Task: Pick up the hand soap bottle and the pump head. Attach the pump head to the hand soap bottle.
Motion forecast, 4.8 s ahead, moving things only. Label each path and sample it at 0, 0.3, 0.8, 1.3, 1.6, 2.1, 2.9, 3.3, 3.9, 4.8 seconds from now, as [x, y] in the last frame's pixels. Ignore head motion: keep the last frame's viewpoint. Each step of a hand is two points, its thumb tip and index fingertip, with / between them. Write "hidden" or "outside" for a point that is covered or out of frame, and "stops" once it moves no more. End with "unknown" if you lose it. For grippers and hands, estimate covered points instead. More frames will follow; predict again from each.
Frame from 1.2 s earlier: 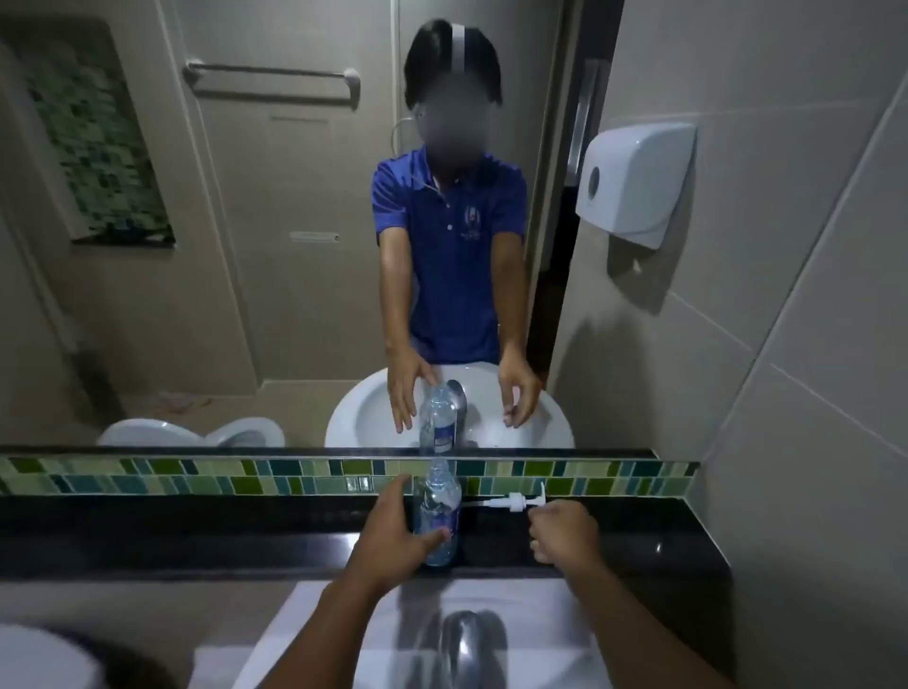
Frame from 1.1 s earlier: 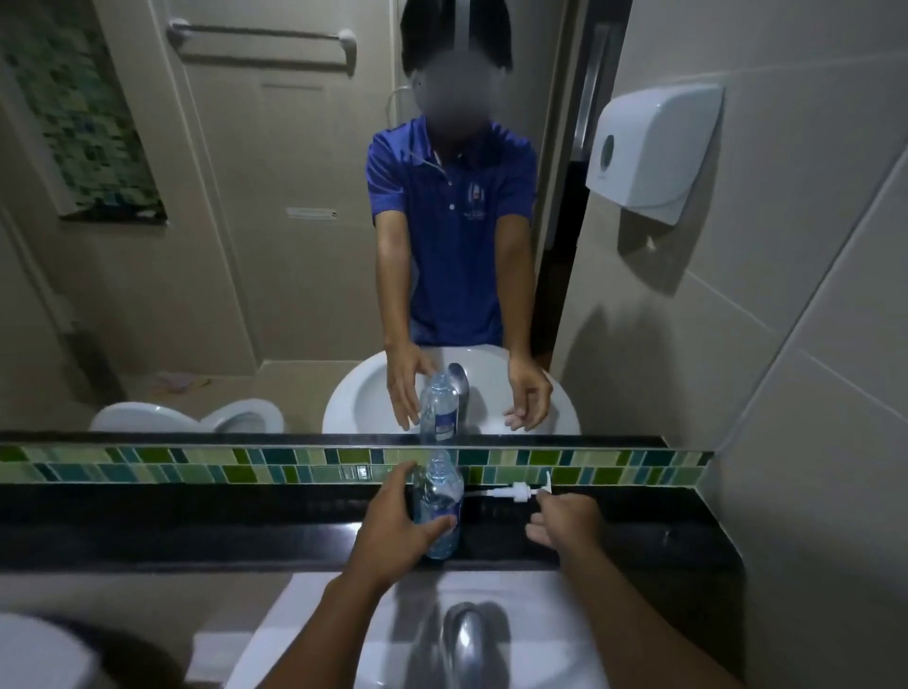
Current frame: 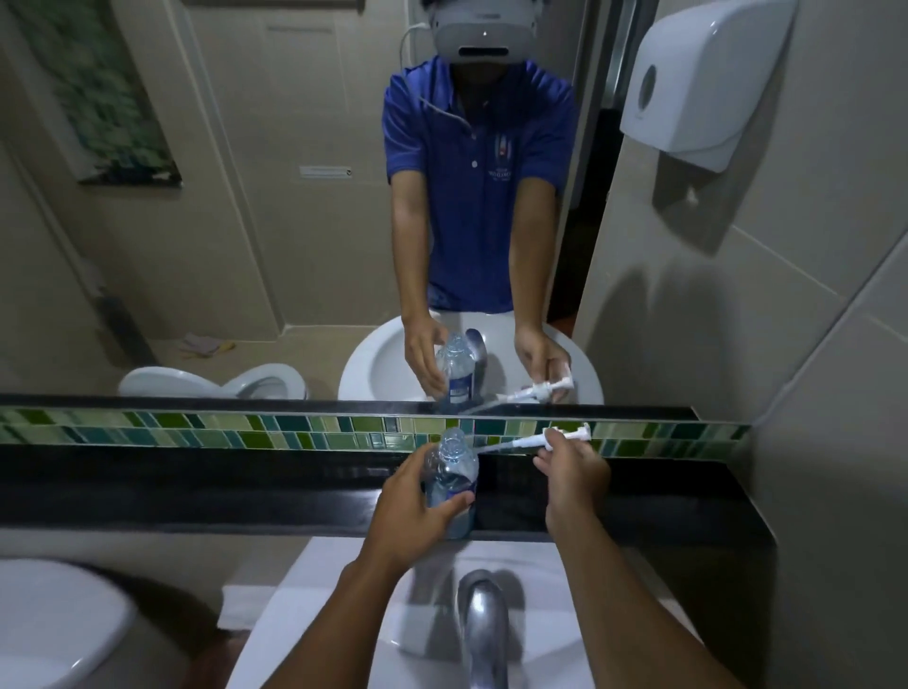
clear bottle of blue hand soap: [453, 487] [419, 539] [438, 631] outside outside outside outside outside outside outside
white pump head with tube: [552, 439] [627, 498] [665, 574] [549, 674] [554, 688] outside outside outside outside [529, 679]
left hand: [473, 497]/[449, 446] [447, 573]/[411, 503] [458, 671]/[420, 569] outside/[493, 660] outside/[491, 647] outside/[504, 663] outside/[516, 687] outside outside outside
right hand: [547, 435]/[548, 439] [629, 492]/[628, 489] [667, 580]/[666, 552] outside/[553, 636] outside/[544, 668] outside/[564, 661] outside/[543, 680] outside outside/[509, 670] outside/[515, 672]

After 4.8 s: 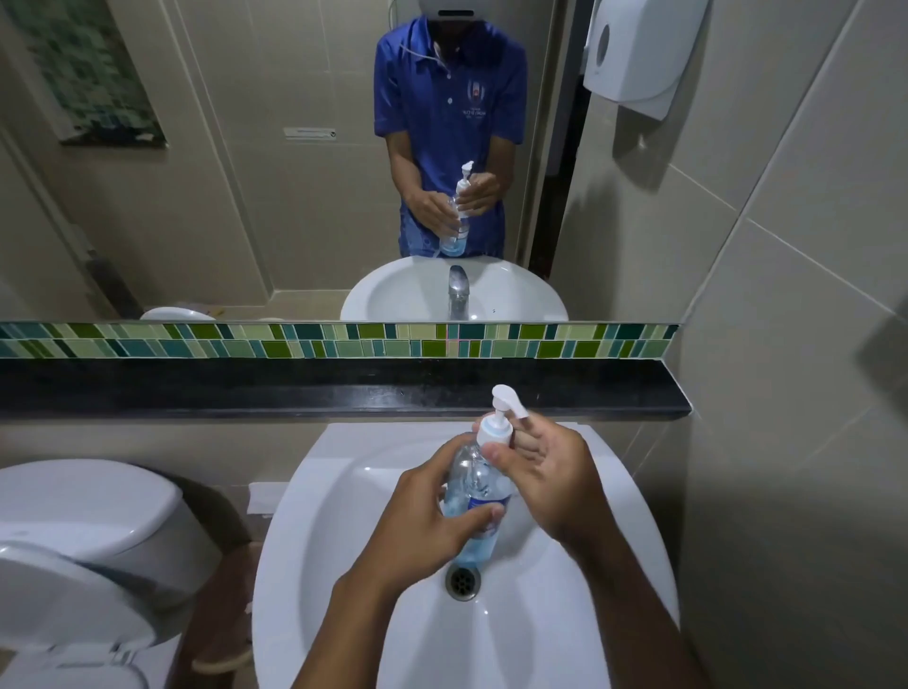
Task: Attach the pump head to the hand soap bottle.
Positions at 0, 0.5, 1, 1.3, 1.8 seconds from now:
clear bottle of blue hand soap: [478, 504] [474, 521] [476, 521] [475, 500] [470, 357]
white pump head with tube: [497, 423] [490, 442] [480, 433] [483, 415] [481, 301]
left hand: [497, 510]/[489, 441] [496, 521]/[482, 451] [489, 515]/[479, 451] [496, 503]/[478, 441] [491, 369]/[468, 315]
right hand: [485, 446]/[488, 422] [492, 442]/[484, 423] [483, 447]/[480, 414] [481, 437]/[485, 401] [474, 318]/[476, 292]

